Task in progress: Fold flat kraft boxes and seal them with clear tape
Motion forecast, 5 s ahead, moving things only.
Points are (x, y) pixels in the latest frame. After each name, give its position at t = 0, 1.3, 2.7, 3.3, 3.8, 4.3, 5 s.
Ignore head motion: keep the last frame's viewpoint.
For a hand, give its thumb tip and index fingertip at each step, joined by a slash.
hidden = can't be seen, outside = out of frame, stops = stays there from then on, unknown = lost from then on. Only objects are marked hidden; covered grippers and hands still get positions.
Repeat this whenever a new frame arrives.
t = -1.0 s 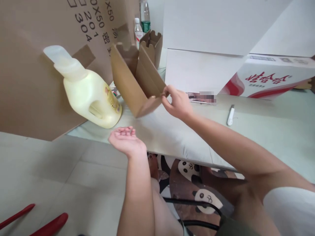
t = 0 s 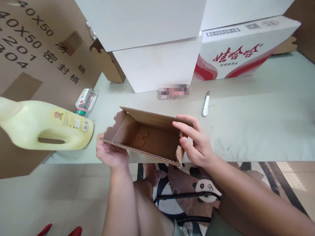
kraft cardboard box: (147, 136) (141, 133) (156, 132) (149, 145) (150, 146) (170, 138) (170, 140)
white utility knife: (206, 104) (206, 104) (206, 104) (206, 104) (207, 110) (200, 118) (182, 138)
left hand: (94, 146)/(110, 135) (104, 131)/(104, 128) unknown
right hand: (180, 138)/(171, 126) (180, 131)/(177, 116) (174, 140)/(172, 139) (188, 121)/(186, 115) (205, 118)/(204, 113) unknown

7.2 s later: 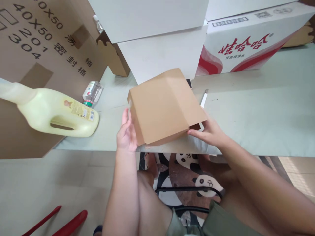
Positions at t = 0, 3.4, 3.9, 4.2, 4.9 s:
kraft cardboard box: (165, 108) (170, 135) (164, 114) (178, 116) outside
left hand: (131, 119)/(128, 110) (137, 115)/(144, 121) (132, 116)/(133, 114) (136, 115)/(142, 115) (142, 117)/(149, 119)
right hand: (186, 131)/(186, 108) (202, 111)/(198, 110) (217, 112)/(207, 114) (226, 128)/(224, 130) outside

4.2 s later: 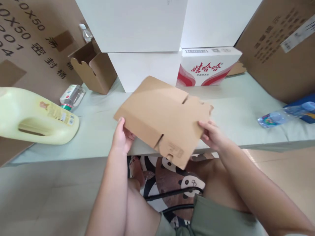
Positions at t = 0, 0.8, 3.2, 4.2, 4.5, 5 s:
kraft cardboard box: (163, 120) (242, 59) (242, 59) hidden hidden hidden
kraft cardboard box: (94, 69) (94, 69) (162, 124) (174, 125) (184, 134) (189, 139)
left hand: (125, 118)/(130, 118) (131, 119)/(138, 121) (116, 129)/(128, 114) (151, 133)/(157, 121) (173, 162)/(173, 140) (186, 181)/(184, 157)
right hand: (197, 123)/(198, 126) (255, 84)/(255, 79) (188, 119)/(184, 109) (218, 125)/(206, 114) (228, 120)/(219, 117) (218, 138)/(213, 120)

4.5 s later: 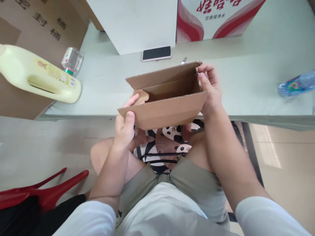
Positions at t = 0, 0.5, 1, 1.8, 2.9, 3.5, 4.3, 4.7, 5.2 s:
kraft cardboard box: (164, 97) (168, 103) (169, 97) (138, 82) (149, 87) (149, 86) (148, 82) (148, 81) (151, 80)
white utility knife: (184, 61) (184, 61) (184, 61) (184, 61) (184, 61) (182, 81) (193, 113) (186, 108) (185, 108)
left hand: (128, 112)/(140, 97) (141, 130)/(151, 115) (143, 95)/(145, 85) (117, 95)/(132, 93) (133, 110)/(145, 95) (143, 127)/(147, 96) (159, 119)/(147, 90) (160, 117)/(148, 89) (162, 118)/(152, 91)
right hand: (200, 74)/(197, 72) (190, 98)/(191, 78) (202, 84)/(193, 87) (158, 101)/(162, 73) (171, 89)/(174, 78) (183, 87)/(181, 83) (177, 106)/(178, 106) (176, 103)/(172, 101) (171, 98)/(169, 101)

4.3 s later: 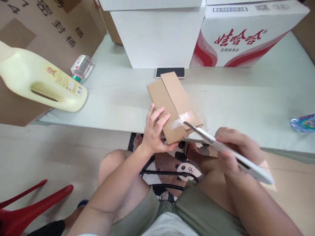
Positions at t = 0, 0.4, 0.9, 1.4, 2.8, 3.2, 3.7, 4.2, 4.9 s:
kraft cardboard box: (174, 108) (177, 107) (179, 106) (187, 104) (194, 93) (191, 92) (202, 103) (190, 112) (216, 94)
white utility knife: (230, 154) (220, 144) (219, 145) (256, 155) (200, 102) stops
left hand: (179, 147)/(171, 116) (181, 146)/(175, 116) (182, 146)/(176, 118) (177, 144)/(173, 114) (145, 107)/(147, 105) (155, 113)/(145, 110) (141, 111)/(142, 108) (129, 103)/(129, 106) (112, 98)/(125, 101)
right hand: (217, 147)/(209, 140) (209, 139)/(203, 134) (204, 132)/(199, 134) (241, 134)/(226, 135) (184, 122)/(186, 114) (196, 116)/(192, 112) (215, 110)/(208, 110) (201, 117)/(196, 114) (258, 109)/(256, 113)

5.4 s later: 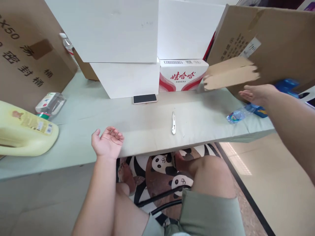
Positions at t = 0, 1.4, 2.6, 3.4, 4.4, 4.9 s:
kraft cardboard box: (230, 73) (209, 80) stops
kraft cardboard box: (86, 68) (86, 68) (86, 68) (85, 79) (142, 145) (155, 130)
left hand: (99, 126)/(111, 130) (61, 143)/(80, 130) (66, 142)/(69, 141) (64, 143)/(68, 142) (103, 133)/(109, 126) (120, 132)/(127, 120)
right hand: (244, 85)/(250, 84) (86, 140)/(89, 138) (80, 99)/(86, 99) (70, 72)/(82, 72) unknown

